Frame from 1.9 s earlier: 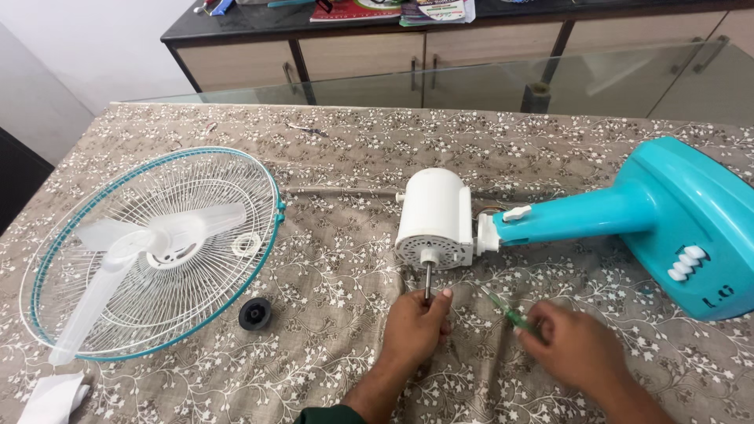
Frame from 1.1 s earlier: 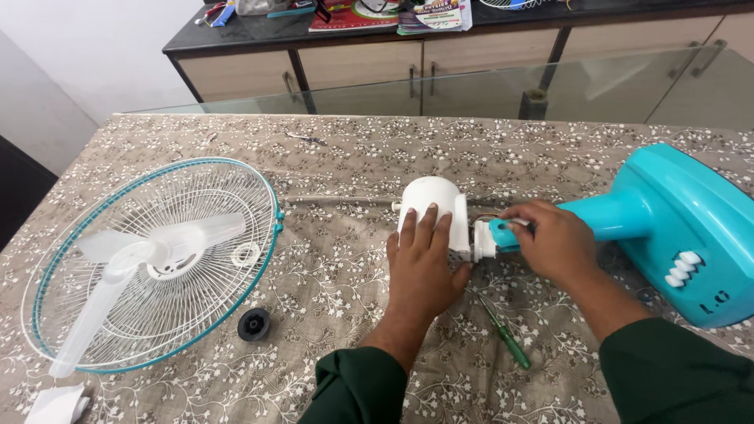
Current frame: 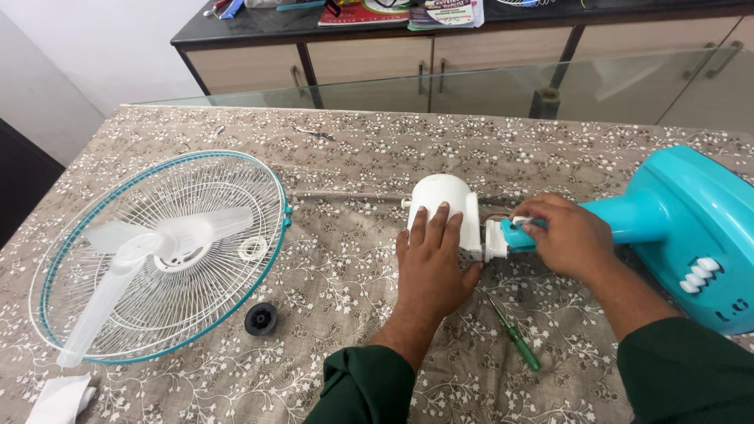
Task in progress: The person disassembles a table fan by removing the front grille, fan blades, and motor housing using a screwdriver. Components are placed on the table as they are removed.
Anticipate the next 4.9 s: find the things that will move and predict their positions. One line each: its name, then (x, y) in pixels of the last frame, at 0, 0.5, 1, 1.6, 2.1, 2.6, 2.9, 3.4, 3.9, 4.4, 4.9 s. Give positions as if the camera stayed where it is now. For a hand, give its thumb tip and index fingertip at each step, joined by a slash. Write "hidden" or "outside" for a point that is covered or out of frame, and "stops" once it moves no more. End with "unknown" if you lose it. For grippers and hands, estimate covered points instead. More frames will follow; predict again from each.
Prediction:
left hand: (476, 266)/(456, 213) (476, 266)/(454, 212) (467, 258)/(452, 211) (438, 243)/(437, 238) (429, 234)/(425, 232) (440, 240)/(422, 236) (438, 240)/(416, 234) (450, 271)/(454, 215) (451, 279)/(459, 221) (427, 230)/(418, 231) (428, 233)/(418, 235)
right hand: (526, 226)/(517, 212) (522, 212)/(535, 202) (517, 223)/(523, 208) (525, 219)/(521, 209) (523, 208)/(528, 191) (519, 217)/(527, 197) (527, 212)/(520, 206) (521, 216)/(516, 205) (511, 226)/(509, 196) (515, 221)/(524, 201) (518, 207)/(537, 197)

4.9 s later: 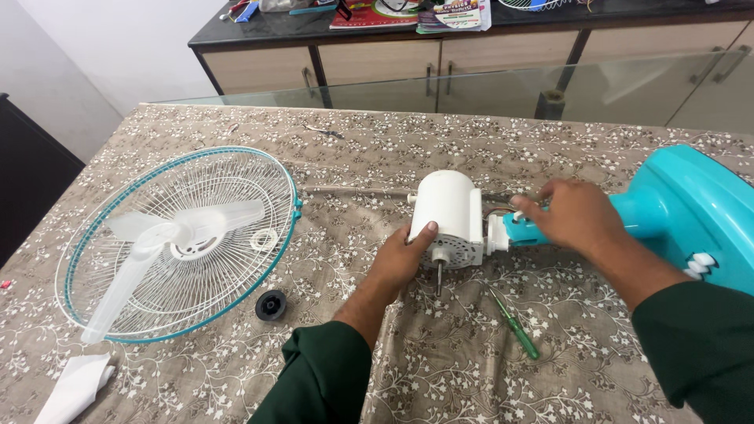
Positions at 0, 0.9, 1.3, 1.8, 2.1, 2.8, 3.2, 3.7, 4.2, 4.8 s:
white knob bolt: (520, 214) hidden hidden hidden hidden hidden (546, 171) (398, 262) (303, 315) hidden
left hand: (432, 226)/(423, 230) (429, 227)/(420, 230) (424, 226)/(418, 233) (420, 226)/(422, 240) (424, 231)/(415, 244) (426, 235)/(411, 242) (424, 238)/(410, 241) (385, 272)/(399, 271) (294, 310)/(291, 304) (291, 314)/(290, 306)
right hand: (521, 204)/(540, 195) (531, 228)/(519, 196) (531, 222)/(532, 213) (530, 206)/(531, 192) (523, 209)/(513, 206) (518, 204)/(527, 202) (546, 184)/(537, 176) (410, 277)/(403, 267) (355, 354)/(342, 306) (385, 357)/(379, 337)

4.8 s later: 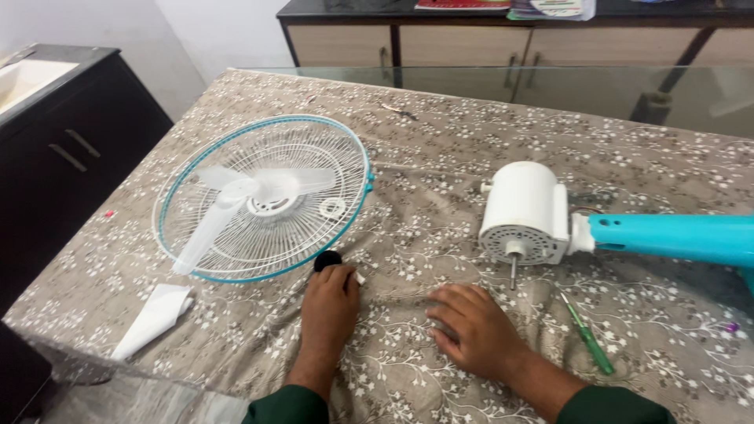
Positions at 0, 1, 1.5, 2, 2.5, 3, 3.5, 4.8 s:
green screwdriver: (587, 336) (584, 319) (582, 319) (581, 320) (622, 303) (639, 214) (604, 196) (579, 197)
turquoise fan body with white motor: (705, 239) (716, 241) (711, 239) (686, 244) (700, 243) (691, 240) stops
left hand: (352, 275)/(351, 268) (519, 236)/(517, 263) (522, 245)/(518, 277) (507, 268)/(502, 296) (503, 291)/(469, 298) (581, 216)/(577, 206) (572, 216)/(570, 209) (598, 208)/(591, 196)
right hand: (437, 333)/(433, 313) (578, 329)/(591, 325) (574, 324)/(587, 325) (569, 329)/(590, 325) (611, 311)/(619, 305) (626, 224)/(617, 212) (593, 218)/(587, 206) (574, 225)/(572, 212)

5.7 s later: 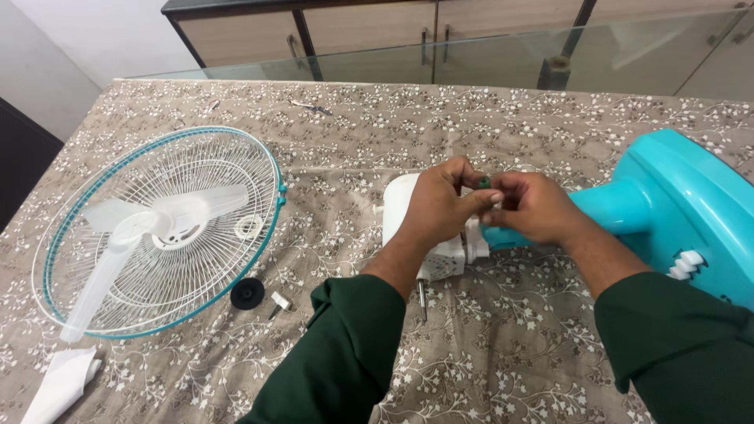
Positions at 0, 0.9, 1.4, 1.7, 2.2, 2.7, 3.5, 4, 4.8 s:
left hand: (497, 196)/(478, 188) (491, 194)/(490, 181) (491, 195)/(489, 178) (493, 186)/(497, 174) (489, 194)/(504, 169) (494, 187)/(492, 177) (503, 193)/(500, 175) (497, 188)/(506, 173) (487, 196)/(496, 173)

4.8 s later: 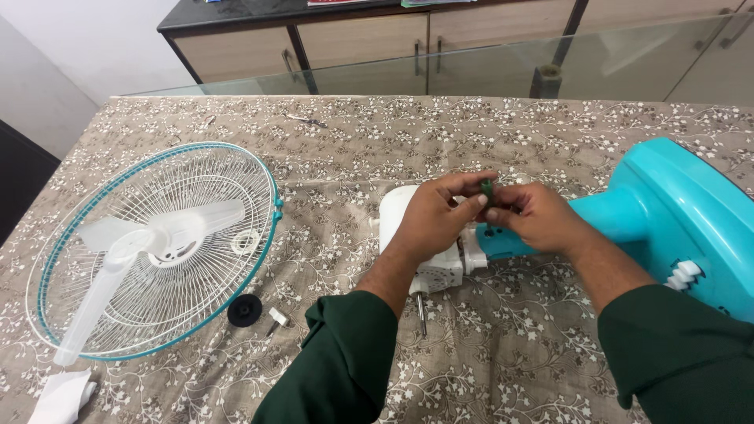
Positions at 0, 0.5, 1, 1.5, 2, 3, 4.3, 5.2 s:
green screwdriver: (487, 194) (478, 195) (478, 200) (506, 200) (496, 204) (457, 174) (481, 197) (471, 191)
left hand: (484, 202)/(493, 179) (487, 197)/(479, 185) (491, 210)/(473, 194) (496, 209)/(494, 191) (492, 195)/(502, 180) (457, 172)/(463, 175) (491, 207)/(485, 195) (479, 177)/(477, 159)
right hand: (487, 217)/(480, 210) (486, 218)/(478, 207) (487, 220)/(480, 209) (483, 219)/(482, 211) (481, 226)/(482, 220) (537, 239)/(490, 246) (534, 235)/(488, 242) (524, 236)/(485, 241)

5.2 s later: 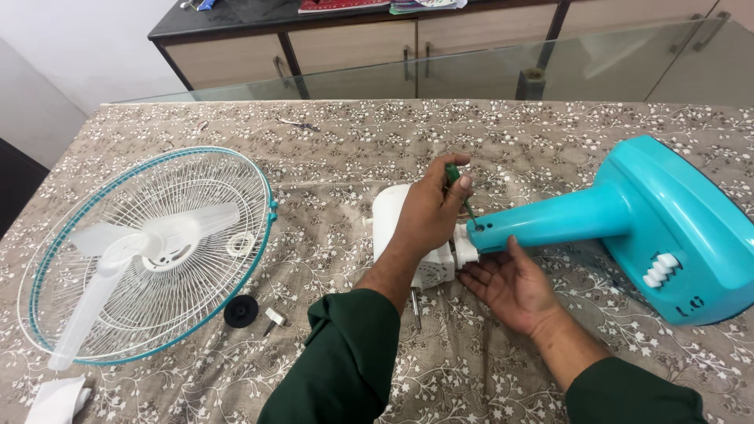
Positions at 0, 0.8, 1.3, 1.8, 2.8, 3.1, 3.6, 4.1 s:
right hand: (514, 235)/(476, 241) (510, 237)/(476, 242) (511, 237)/(477, 241) (511, 237)/(478, 242) (546, 235)/(481, 242) (543, 234)/(482, 240) (536, 234)/(482, 242) (530, 233)/(481, 242)

